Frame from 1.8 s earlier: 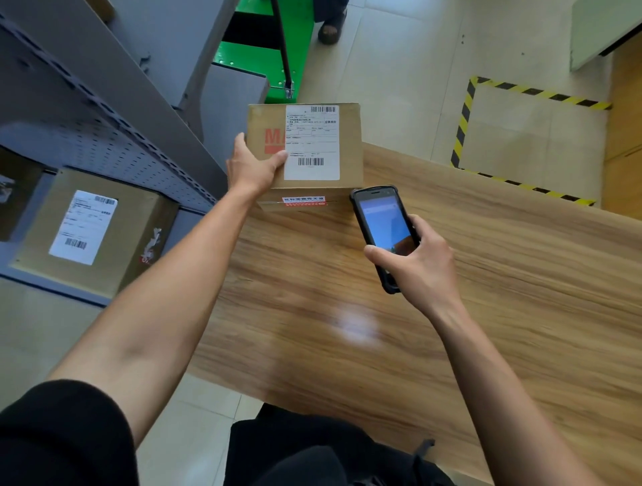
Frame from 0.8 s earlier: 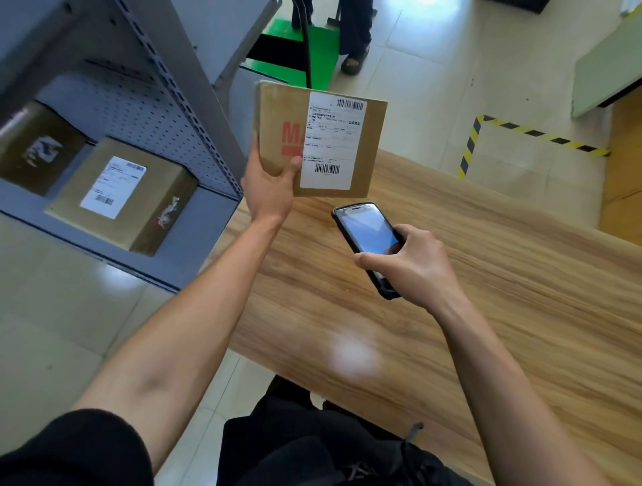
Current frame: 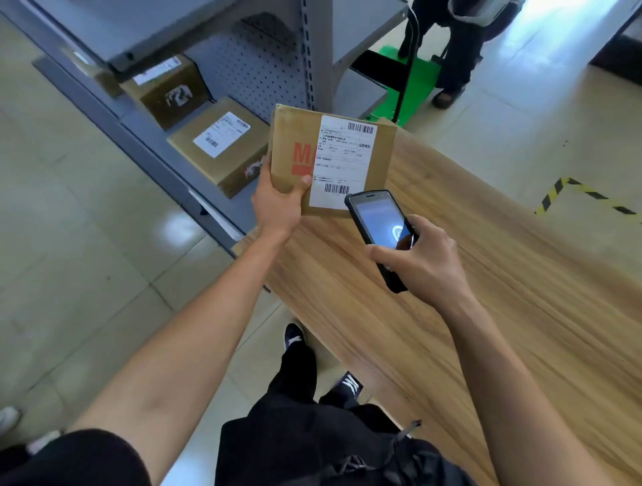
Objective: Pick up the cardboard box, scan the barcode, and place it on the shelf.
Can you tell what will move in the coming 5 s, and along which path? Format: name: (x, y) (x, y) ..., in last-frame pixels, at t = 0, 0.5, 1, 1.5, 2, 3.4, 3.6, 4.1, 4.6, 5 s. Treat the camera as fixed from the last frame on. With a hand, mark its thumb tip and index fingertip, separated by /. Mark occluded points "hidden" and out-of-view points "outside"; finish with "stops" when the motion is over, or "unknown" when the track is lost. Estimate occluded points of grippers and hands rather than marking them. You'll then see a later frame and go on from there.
cardboard box with red lettering and white label: (330, 163) (150, 220) outside outside outside outside outside outside outside outside
black rugged mobile phone: (385, 238) (206, 250) outside outside outside outside outside outside outside outside
left hand: (310, 174)/(277, 157) (135, 242)/(115, 236) outside outside outside outside outside outside outside outside
right hand: (368, 248)/(396, 247) (191, 266)/(218, 252) outside outside outside outside outside outside outside outside

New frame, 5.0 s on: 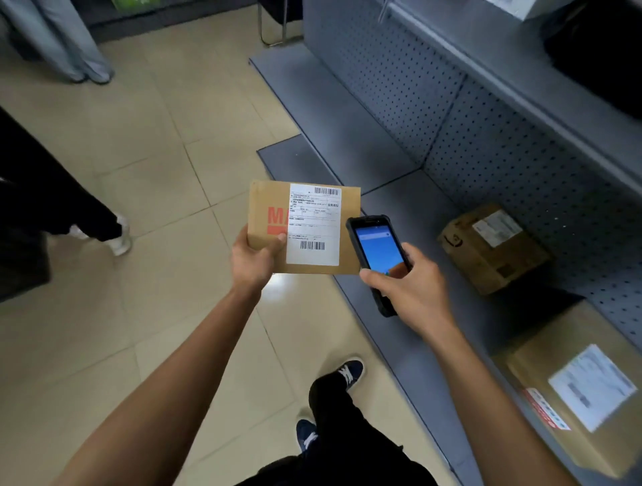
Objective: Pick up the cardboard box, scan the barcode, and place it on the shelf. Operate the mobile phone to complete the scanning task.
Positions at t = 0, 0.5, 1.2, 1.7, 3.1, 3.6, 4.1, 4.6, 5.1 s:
cardboard box with red lettering and white label: (304, 227) (352, 186) (378, 187) (386, 190) (425, 174) (419, 174) (419, 174) (419, 174) hidden
black rugged mobile phone: (381, 261) (413, 204) (378, 192) (369, 195) (390, 196) (388, 197) (414, 336) outside outside
left hand: (281, 237)/(271, 226) (336, 176)/(328, 167) (360, 159)/(352, 155) (370, 160)/(362, 159) (398, 142)/(395, 137) (399, 158)/(414, 144) (445, 275)/(474, 268) outside outside
right hand: (364, 272)/(383, 264) (394, 207)/(416, 207) (363, 188)/(379, 196) (356, 191)/(371, 198) (379, 188)/(399, 197) (376, 185)/(395, 201) (400, 316)/(410, 349) outside outside

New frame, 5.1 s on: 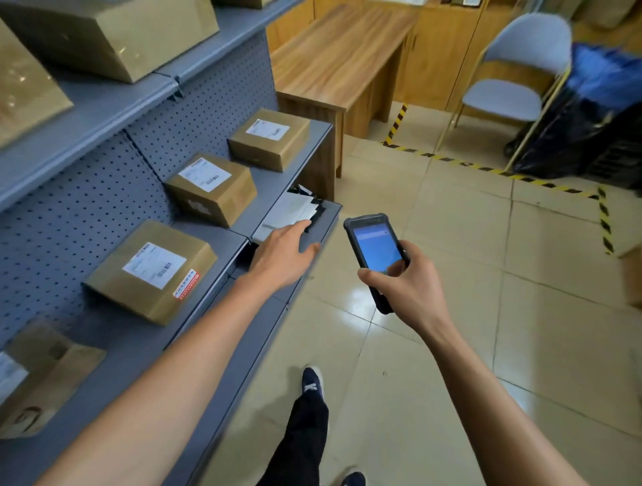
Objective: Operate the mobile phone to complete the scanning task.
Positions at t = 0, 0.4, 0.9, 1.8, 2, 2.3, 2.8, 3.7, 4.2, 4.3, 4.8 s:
black rugged mobile phone: (378, 259) (382, 177) (415, 131) (487, 65) (488, 60) (486, 40) (484, 21) outside outside outside (371, 2)
left hand: (317, 242)/(306, 221) (333, 172)/(326, 157) (374, 134)/(367, 121) (442, 82)/(434, 73) (445, 75)/(437, 68) (448, 58)/(440, 53) (454, 35)/(445, 32) (406, 3)/(396, 4) outside outside (365, 5)/(363, 8)
right hand: (364, 272)/(384, 257) (367, 187)/(388, 178) (402, 138)/(420, 131) (474, 70)/(493, 63) (476, 65)/(492, 59) (476, 45)/(489, 40) (475, 24)/(486, 22) outside outside outside outside

